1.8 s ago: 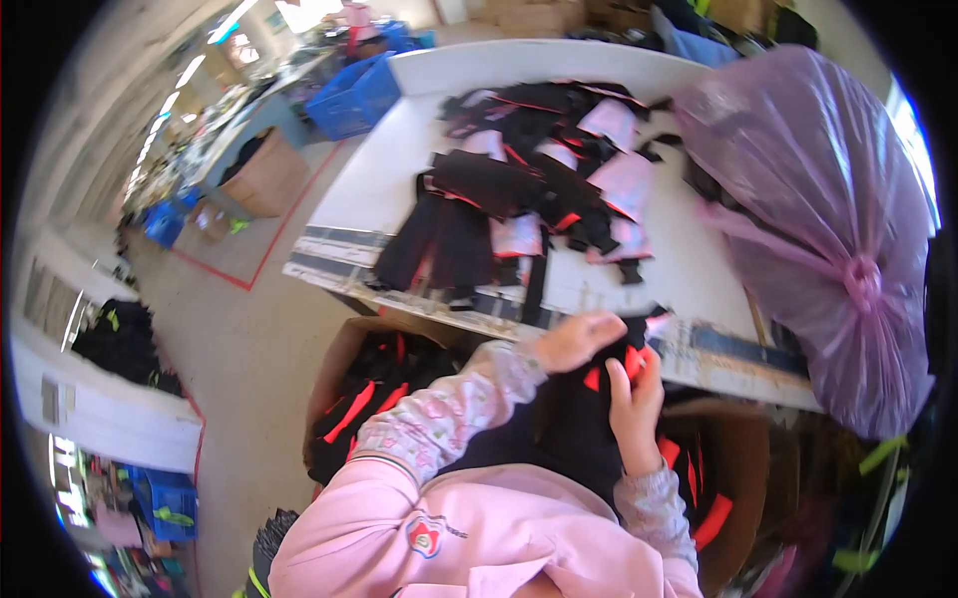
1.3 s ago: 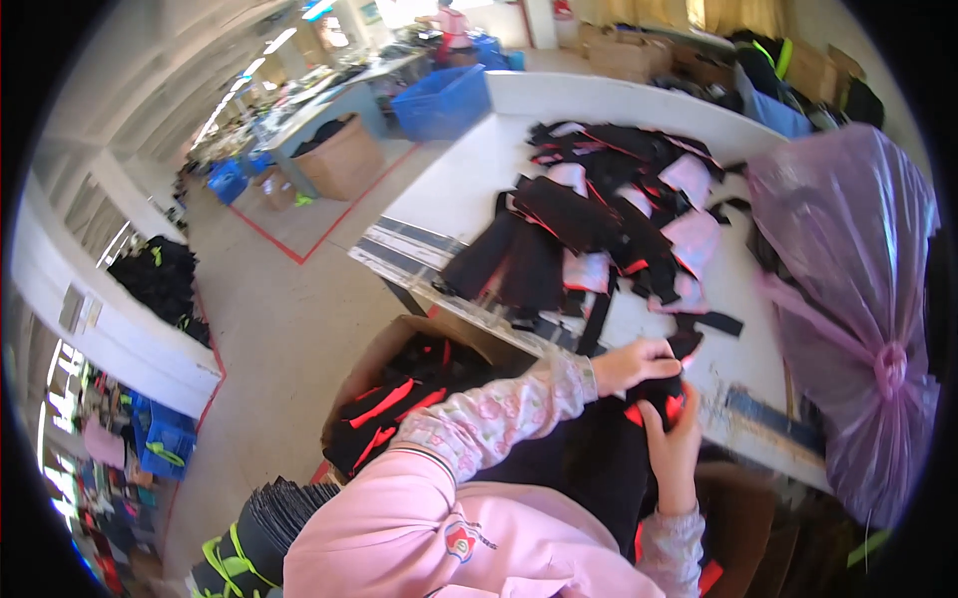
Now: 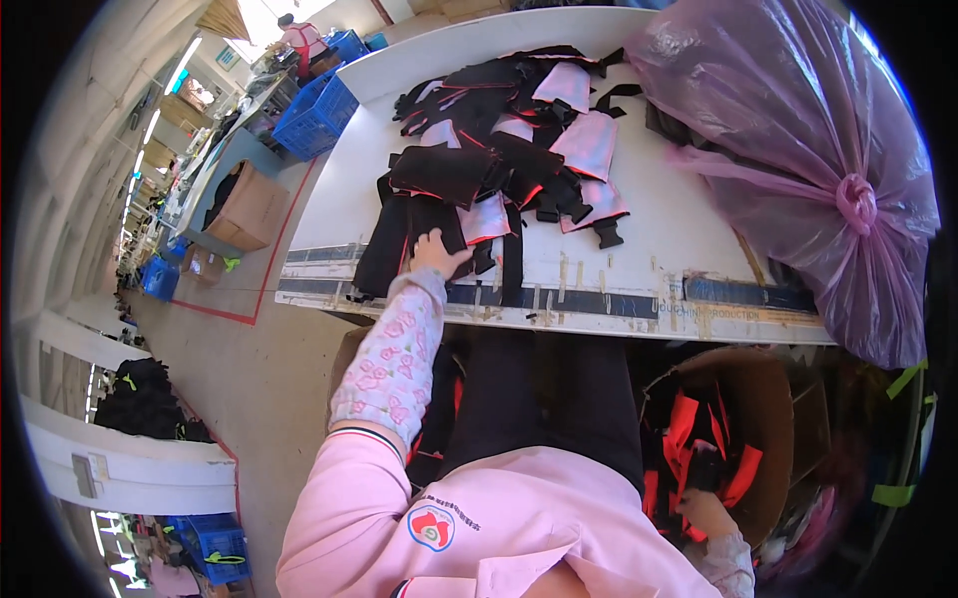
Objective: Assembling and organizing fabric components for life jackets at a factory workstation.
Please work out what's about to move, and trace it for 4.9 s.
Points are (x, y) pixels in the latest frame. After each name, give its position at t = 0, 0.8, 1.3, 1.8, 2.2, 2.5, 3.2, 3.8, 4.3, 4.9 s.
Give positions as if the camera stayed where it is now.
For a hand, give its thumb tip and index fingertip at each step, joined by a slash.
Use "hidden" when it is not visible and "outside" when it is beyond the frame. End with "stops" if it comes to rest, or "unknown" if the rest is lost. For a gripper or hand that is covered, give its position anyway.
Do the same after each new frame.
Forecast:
black and orange fabric panel with strap: (434, 224) (335, 164) (597, 274) (593, 300) (580, 322) (583, 329) (551, 312) hidden hidden (504, 358)
left hand: (459, 253)/(434, 230) (345, 185)/(328, 168) (593, 336)/(576, 291) (568, 324)/(568, 305) (594, 312)/(606, 303) (596, 302)/(609, 305) (575, 279)/(576, 298) (545, 286)/(564, 305) (520, 232)/(541, 254) (565, 284)/(561, 284)
right hand: (679, 515)/(687, 504) (612, 389)/(610, 359) (616, 350)/(620, 317) (611, 317)/(608, 306) (652, 306)/(649, 291) (656, 292)/(654, 281) (655, 287)/(666, 265) (603, 281)/(605, 258) (605, 282)/(588, 283) (574, 326)/(586, 304)

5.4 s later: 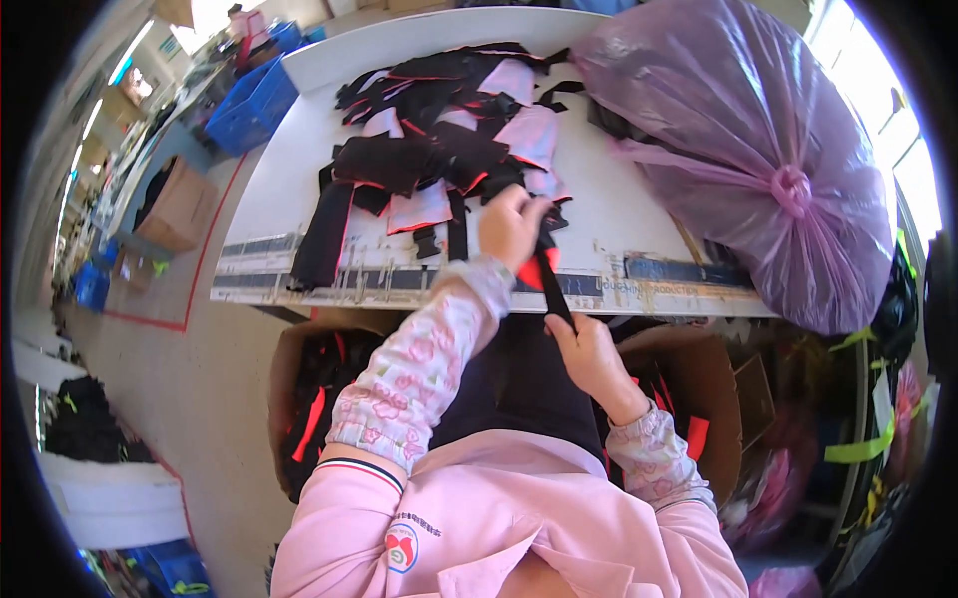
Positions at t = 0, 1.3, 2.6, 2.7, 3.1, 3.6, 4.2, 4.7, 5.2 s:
black and orange fabric panel with strap: (539, 257) (614, 444) hidden hidden hidden hidden hidden hidden hidden
black and orange fabric panel with strap: (383, 163) (373, 164) (532, 248) (531, 247) (566, 264) (550, 273) (566, 274) (551, 290) (536, 287)
left hand: (548, 206)/(530, 215) (417, 187)/(386, 161) (547, 296)/(550, 282) (548, 297)/(552, 281) (545, 288)/(551, 271) (536, 296)/(548, 296) (524, 281)/(531, 288) (519, 282)/(532, 273) (477, 240)/(494, 270)
right hand: (553, 321)/(562, 327) (629, 480)/(636, 465) (564, 303)/(566, 285) (574, 293)/(572, 281) (590, 276)/(585, 267) (583, 278)/(577, 273) (599, 277)/(592, 280) (603, 270)/(588, 267) (587, 278)/(571, 277)

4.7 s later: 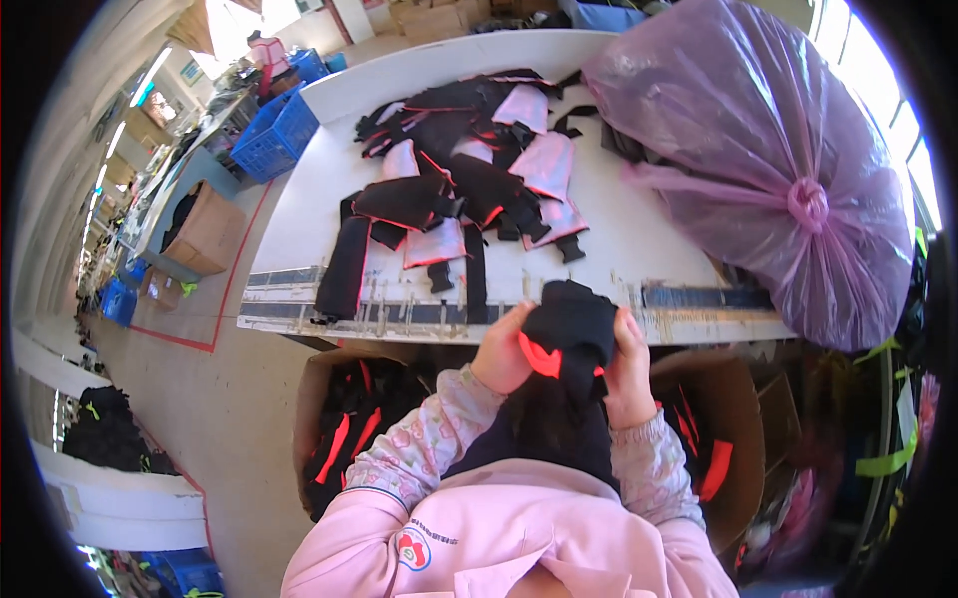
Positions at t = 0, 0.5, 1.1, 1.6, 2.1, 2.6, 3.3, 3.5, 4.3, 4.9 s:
black and orange fabric panel with strap: (569, 329) (552, 324) (556, 330) (518, 265) (585, 329) (648, 442) hidden hidden hidden hidden
black and orange fabric panel with strap: (344, 268) (344, 268) (344, 268) (344, 268) (344, 268) (344, 268) (347, 204) (490, 209) (560, 279) (583, 310)
left hand: (539, 319)/(553, 309) (498, 278)/(514, 307) (550, 310)/(556, 314) (519, 223)/(500, 233) (384, 201)/(381, 200) (352, 299)/(323, 298) (344, 247)/(338, 247) (469, 249)/(462, 239) (552, 338)/(550, 328) (555, 323)/(560, 311)
right hand: (622, 306)/(607, 304) (607, 314)/(590, 314) (533, 367)/(583, 300) (536, 353)/(539, 363) (675, 468)/(675, 458) (651, 488)/(656, 476) (627, 404)/(629, 385) (592, 350)/(602, 314) (572, 338)/(582, 332) (598, 315)/(598, 313)

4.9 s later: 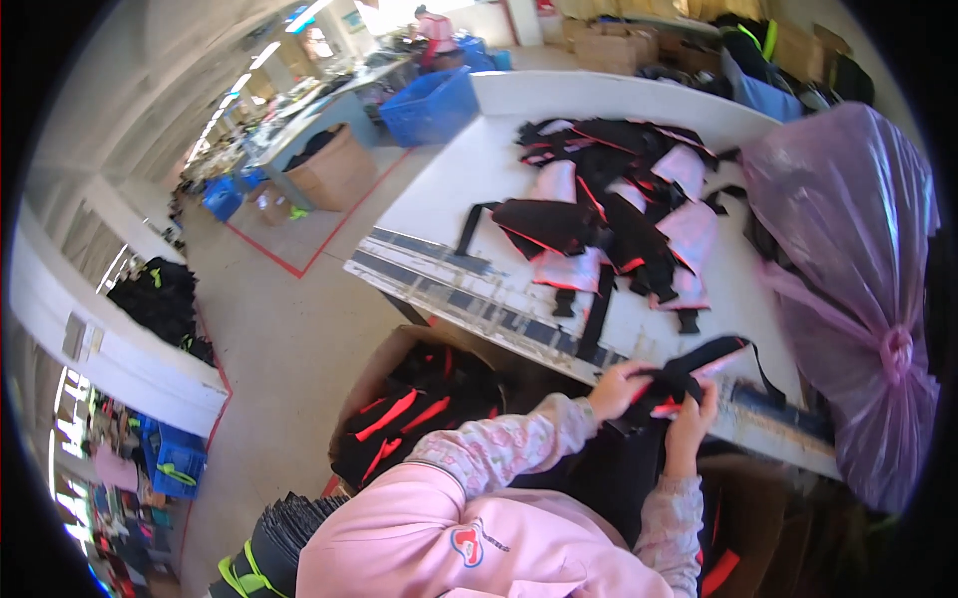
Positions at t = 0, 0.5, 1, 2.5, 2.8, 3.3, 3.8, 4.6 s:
black and orange fabric panel with strap: (677, 377) (669, 370) (694, 372) (669, 379) (623, 304) (658, 387) (685, 524) hidden
black and orange fabric panel with strap: (542, 224) (542, 224) (542, 224) (542, 224) (542, 224) (542, 224) (558, 219) (684, 327)
left hand: (647, 380)/(655, 370) (648, 373)/(660, 380) (646, 369)/(654, 378) (668, 369)/(663, 371) (620, 265)/(602, 267) (599, 214)/(588, 209) (547, 228)/(533, 231) (620, 334)/(621, 318)
right hand: (687, 386)/(688, 384) (690, 392)/(693, 389) (712, 393)/(710, 397) (634, 414)/(666, 396) (611, 417)/(616, 429) (686, 558)/(690, 549) (655, 562)/(663, 558) (665, 401)/(691, 371)

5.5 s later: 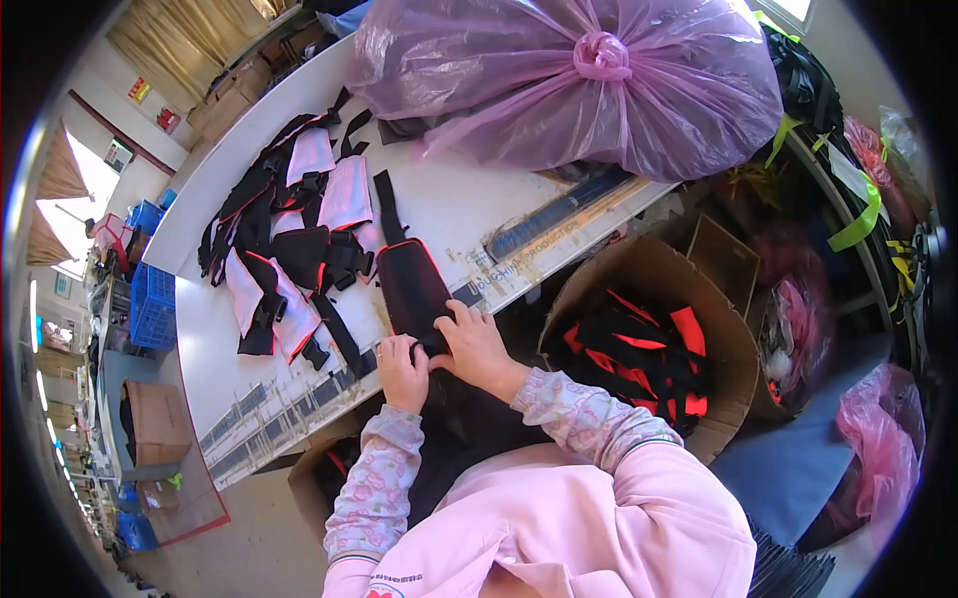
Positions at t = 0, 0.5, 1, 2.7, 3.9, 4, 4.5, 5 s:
black and orange fabric panel with strap: (415, 290) (391, 311) (384, 339) (308, 397) (374, 361) (346, 358) (481, 318) (599, 377)
left hand: (420, 349)/(415, 344) (418, 345)/(403, 328) (432, 351)/(442, 326) (356, 350)/(361, 349) (407, 307)/(392, 317) (371, 286)/(358, 300) (269, 272)/(270, 272) (300, 331)/(291, 326)
right hand: (445, 350)/(445, 328) (445, 319)/(432, 312) (476, 309)/(462, 300) (446, 319)/(427, 319) (430, 382)/(449, 399) (427, 395)/(452, 414) (617, 400)/(622, 397) (613, 411)/(613, 401)

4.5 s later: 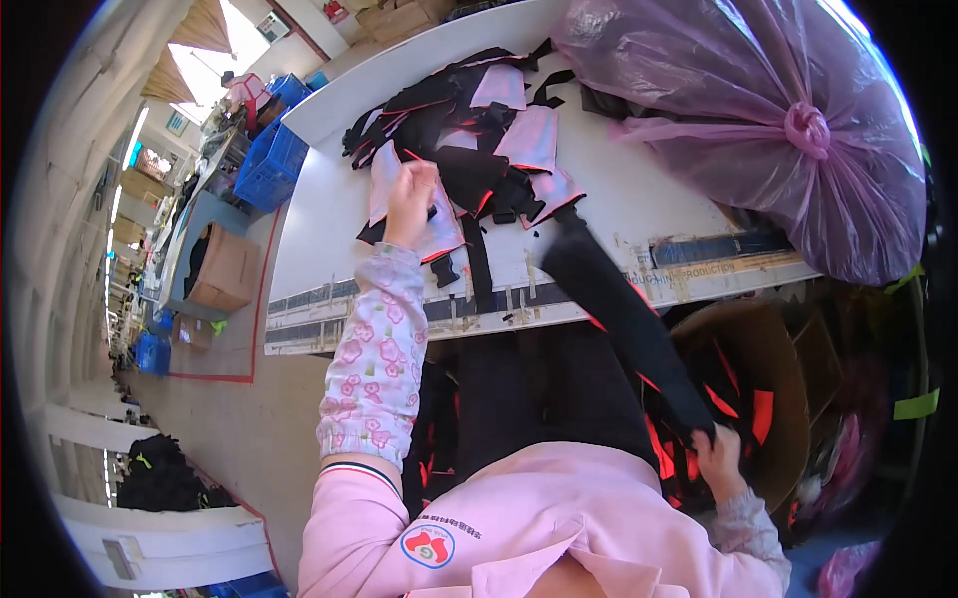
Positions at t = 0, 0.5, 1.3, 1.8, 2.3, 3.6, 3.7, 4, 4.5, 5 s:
black and orange fabric panel with strap: (617, 311) (682, 414) hidden hidden hidden hidden hidden hidden hidden hidden
black and pink fabric panel with buckle: (440, 229) (432, 215) (579, 286) (567, 267) (585, 263) (587, 276) (570, 278) (580, 309) (540, 266) (576, 274)
left hand: (439, 178)/(436, 178) (430, 247)/(422, 238) (562, 349)/(540, 304) (581, 349)/(573, 300) (585, 317)/(582, 291) (551, 303)/(560, 303) (542, 306)/(552, 301) (549, 322)/(577, 315) (512, 270)/(539, 272) (567, 297)/(563, 277)
right hand: (692, 442)/(696, 441) (675, 451)/(678, 442) (580, 358)/(592, 299) (597, 342)/(586, 301) (615, 298)/(612, 289) (621, 291)/(601, 296) (602, 304)/(591, 306) (645, 293)/(632, 303) (615, 293)/(589, 292) (598, 309)/(598, 306)

